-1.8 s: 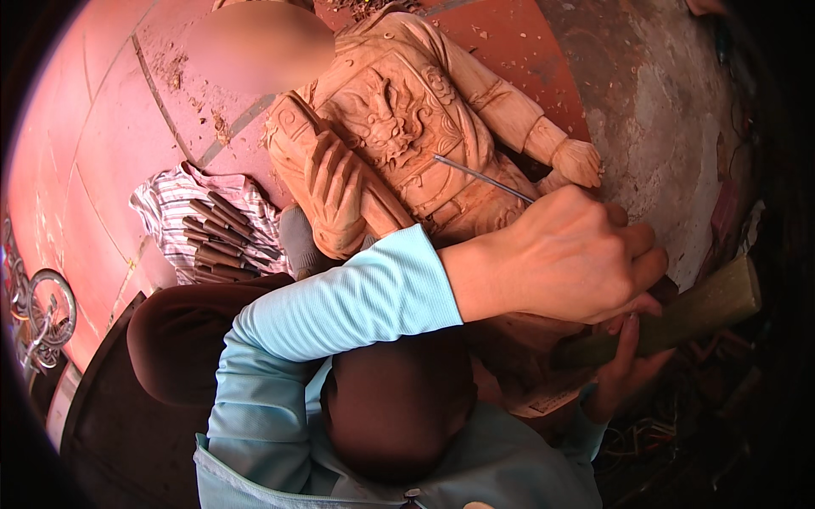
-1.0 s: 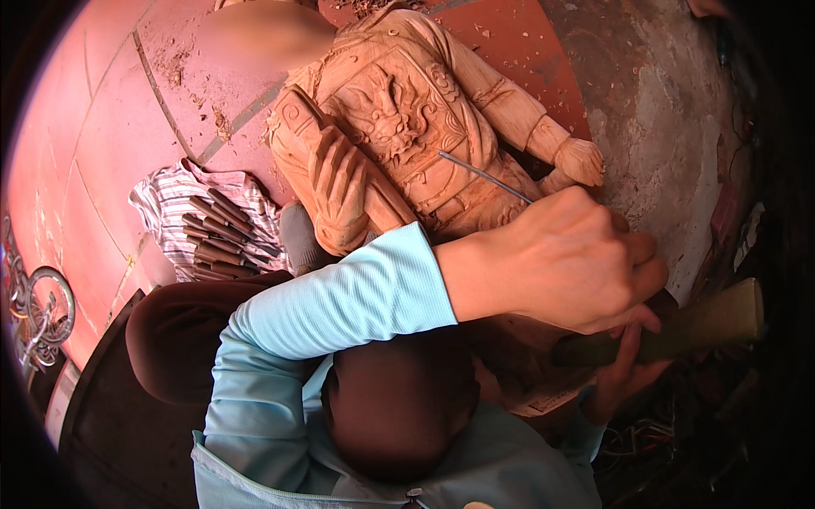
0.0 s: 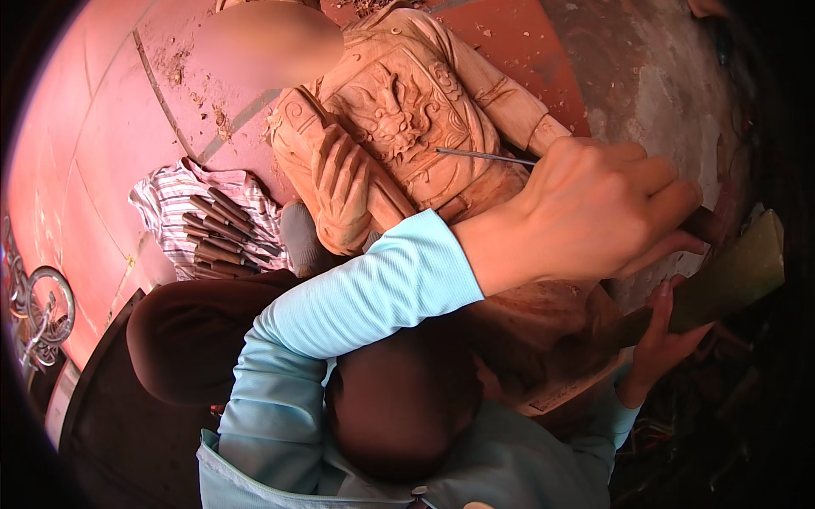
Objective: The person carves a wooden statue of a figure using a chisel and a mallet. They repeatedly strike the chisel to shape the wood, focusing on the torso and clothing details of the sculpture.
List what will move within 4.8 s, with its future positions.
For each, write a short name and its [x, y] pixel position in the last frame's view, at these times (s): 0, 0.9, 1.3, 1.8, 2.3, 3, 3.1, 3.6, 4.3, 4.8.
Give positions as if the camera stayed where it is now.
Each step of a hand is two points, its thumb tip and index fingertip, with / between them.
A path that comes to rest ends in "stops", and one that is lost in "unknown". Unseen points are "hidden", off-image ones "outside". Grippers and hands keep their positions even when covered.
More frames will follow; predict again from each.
thin chisel with dark wooden handle: [560, 172] [556, 86] [475, 87] [460, 36] outside [542, 202] [544, 203] [546, 198] [567, 137] [549, 80]
green club-shaped mallet: [694, 299] [741, 176] [722, 97] [720, 105] [717, 114] [669, 292] [672, 296] [674, 305] [730, 232] [745, 155]
left hand: [670, 243]/[677, 193] [677, 77]/[656, 30] outside outside outside [636, 300]/[622, 258] [638, 300]/[623, 259] [645, 287]/[638, 242] [696, 176]/[674, 130] [668, 62]/[636, 13]
right hand: [662, 285]/[696, 274] [707, 180]/[729, 147] [699, 92]/[710, 43] unknown

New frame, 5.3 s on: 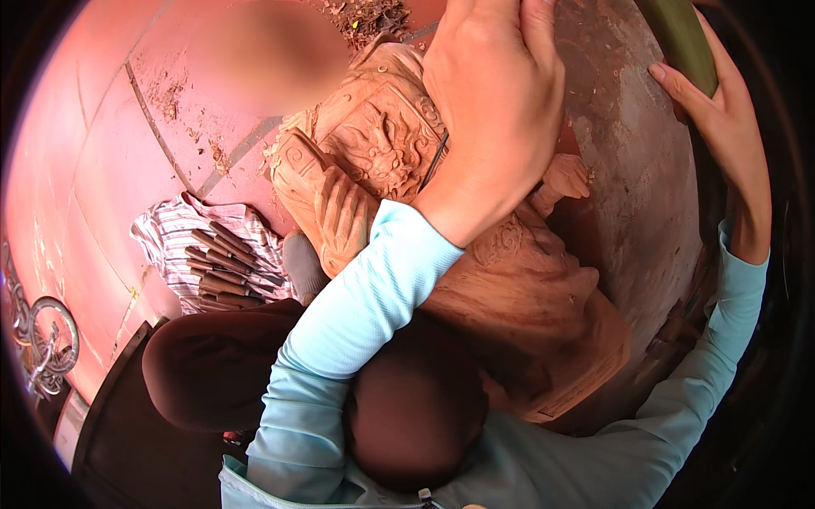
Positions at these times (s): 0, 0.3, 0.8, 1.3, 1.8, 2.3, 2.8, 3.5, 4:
thin chisel with dark wooden handle: [458, 108] [484, 28] [341, 156] [351, 84] [458, 299] [446, 311] [452, 312] [461, 300] [450, 296]
green club-shaped mallet: [691, 64] [697, 138] [628, 179] [547, 288] [556, 336] [520, 431] [499, 466] [489, 470] [471, 464]
left hand: outside outside [451, 187]/[471, 135] [466, 117]/[462, 86] [472, 391]/[485, 385] [452, 414]/[466, 401] [470, 406]/[476, 403] [463, 389]/[462, 380] [435, 389]/[427, 378]
right hand: [663, 78]/[669, 10] [624, 44]/outside [607, 208]/[623, 132] [522, 313]/[552, 267] [519, 336]/[547, 325] [488, 370]/[523, 368] [484, 376]/[521, 375] [479, 384]/[520, 384] [478, 387]/[521, 388]

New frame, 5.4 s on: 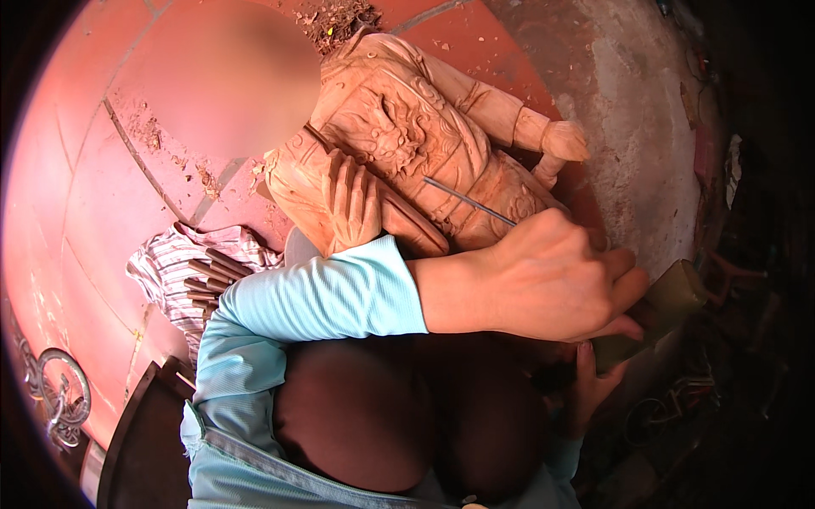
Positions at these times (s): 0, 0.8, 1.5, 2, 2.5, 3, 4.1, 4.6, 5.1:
thin chisel with dark wooden handle: [522, 229] [550, 204] [555, 173] [642, 145] [549, 122] [464, 133] [554, 223] [537, 226] [554, 210]
green club-shaped mallet: [630, 328] [668, 322] [693, 269] [693, 246] [712, 207] [722, 158] [703, 206] [675, 280] [687, 316]
left hand: [623, 332]/[611, 278] [646, 270]/[643, 223] [659, 214]/[648, 173] [664, 184]/[661, 148] [673, 110]/[654, 126] [654, 35]/[636, 49] [650, 299]/[663, 269] [623, 319]/[626, 277] [643, 290]/[641, 241]
right hand: [584, 343]/[611, 325] [627, 323]/[655, 307] [655, 274]/[677, 256] [662, 253]/[686, 226] [687, 209]/[709, 178] [689, 159]/[708, 114] [658, 223]/[680, 188] [627, 314]/[656, 283] [639, 321]/[667, 298]

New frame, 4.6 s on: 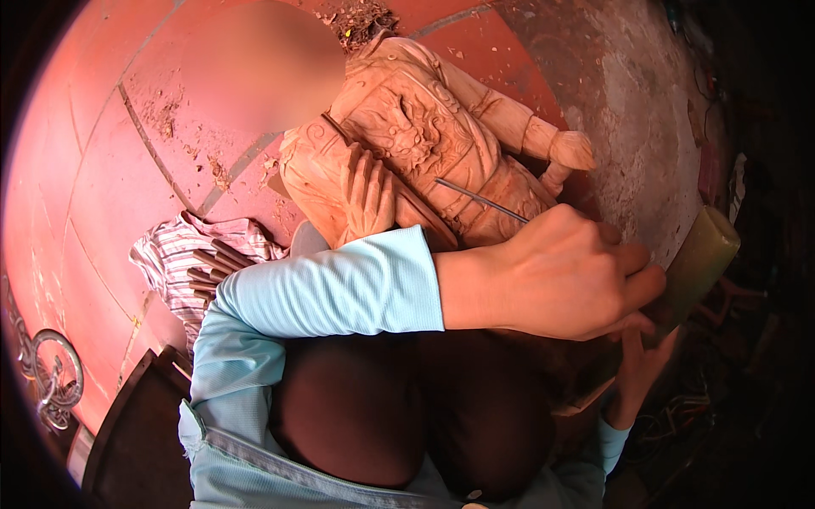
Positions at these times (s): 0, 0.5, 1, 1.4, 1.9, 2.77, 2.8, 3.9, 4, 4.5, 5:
thin chisel with dark wooden handle: [541, 229] [559, 213] [553, 204] [557, 194] [560, 172] [555, 126] [555, 125] [455, 116] [445, 115] [468, 75] [541, 237]
green club-shaped mallet: [675, 290] [685, 325] [678, 307] [680, 282] [691, 257] [720, 207] [728, 208] [726, 124] [714, 105] [717, 173] [687, 278]
left hand: [622, 322]/[627, 281] [643, 294]/[641, 245] [645, 270]/[651, 224] [651, 245]/[658, 200] [658, 207]/[655, 170] [672, 119]/[647, 126] [674, 113]/[648, 120] outside outside outside [622, 331]/[632, 292]
right hand: [627, 323]/[655, 292] [638, 329]/[666, 307] [638, 313]/[662, 299] [643, 292]/[666, 276] [658, 268]/[687, 239] [691, 217]/[713, 183] [692, 217]/[714, 181] [687, 100]/[700, 50] [677, 88]/[689, 38] [679, 172]/[699, 132] [648, 291]/[670, 271]

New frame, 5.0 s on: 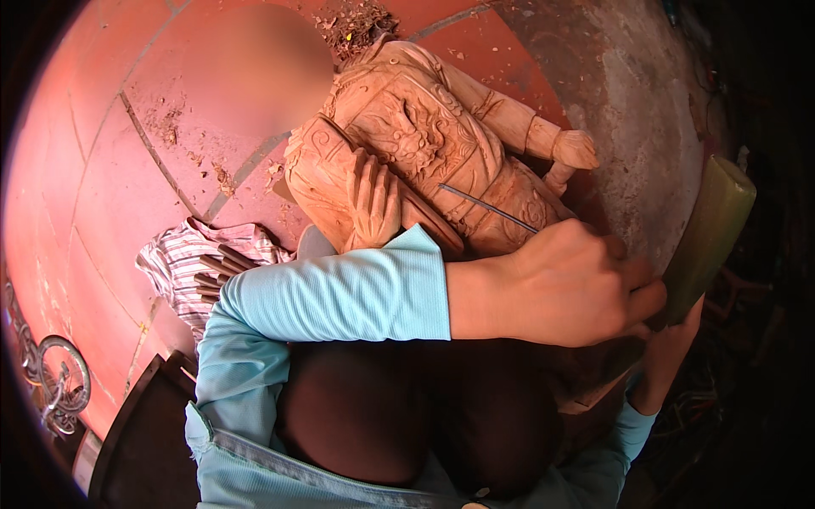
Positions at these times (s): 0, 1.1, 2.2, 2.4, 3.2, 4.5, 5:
thin chisel with dark wooden handle: [545, 237] [557, 192] [564, 133] [555, 115] [460, 99] [409, 52] [428, 34]
green club-shaped mallet: [690, 274] [690, 275] [743, 219] [750, 193] [701, 89] [586, 269] [595, 282]
carved wooden statue: [481, 206] [481, 206] [481, 206] [481, 206] [481, 206] [481, 189] [487, 204]
left hand: [627, 327]/[636, 288] [651, 238]/[656, 197] [669, 138]/[659, 132] [670, 103]/[658, 105] outside [462, 120]/[450, 57] [485, 63]/[463, 32]
right hand: [652, 287]/[674, 267] [652, 289]/[676, 268] [702, 221]/[727, 180] [713, 194]/[734, 152] [673, 90]/[679, 34] [559, 287]/[579, 245] [574, 276]/[584, 263]

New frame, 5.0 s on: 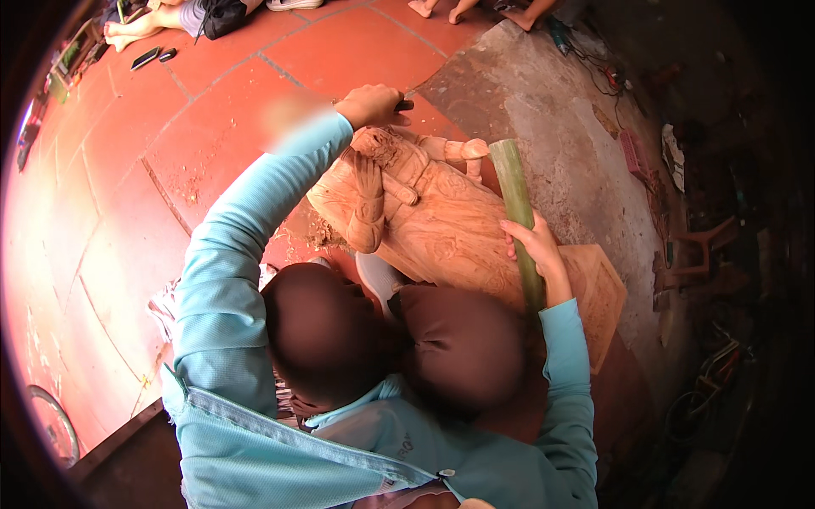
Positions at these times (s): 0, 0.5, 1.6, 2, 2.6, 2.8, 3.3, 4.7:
thin chisel with dark wooden handle: [379, 108] [445, 69] [446, 127] [445, 124] [444, 119] [444, 117] [446, 124] [445, 154]
green club-shaped mallet: [521, 223] [519, 219] [548, 133] [552, 127] [553, 122] [545, 109] [553, 119] [598, 180]
left hand: [411, 117]/[398, 104] [493, 68]/[477, 66] [505, 117]/[490, 100] [506, 110]/[491, 96] [498, 102]/[487, 86] [494, 100]/[485, 82] [498, 110]/[489, 93] [504, 158]/[509, 137]
right hand: [503, 221]/[509, 216] [505, 230]/[510, 223] [532, 155]/[540, 136] [533, 153]/[538, 136] [531, 144]/[534, 131] [526, 128]/[530, 123] [534, 139]/[539, 132] [566, 196]/[573, 180]

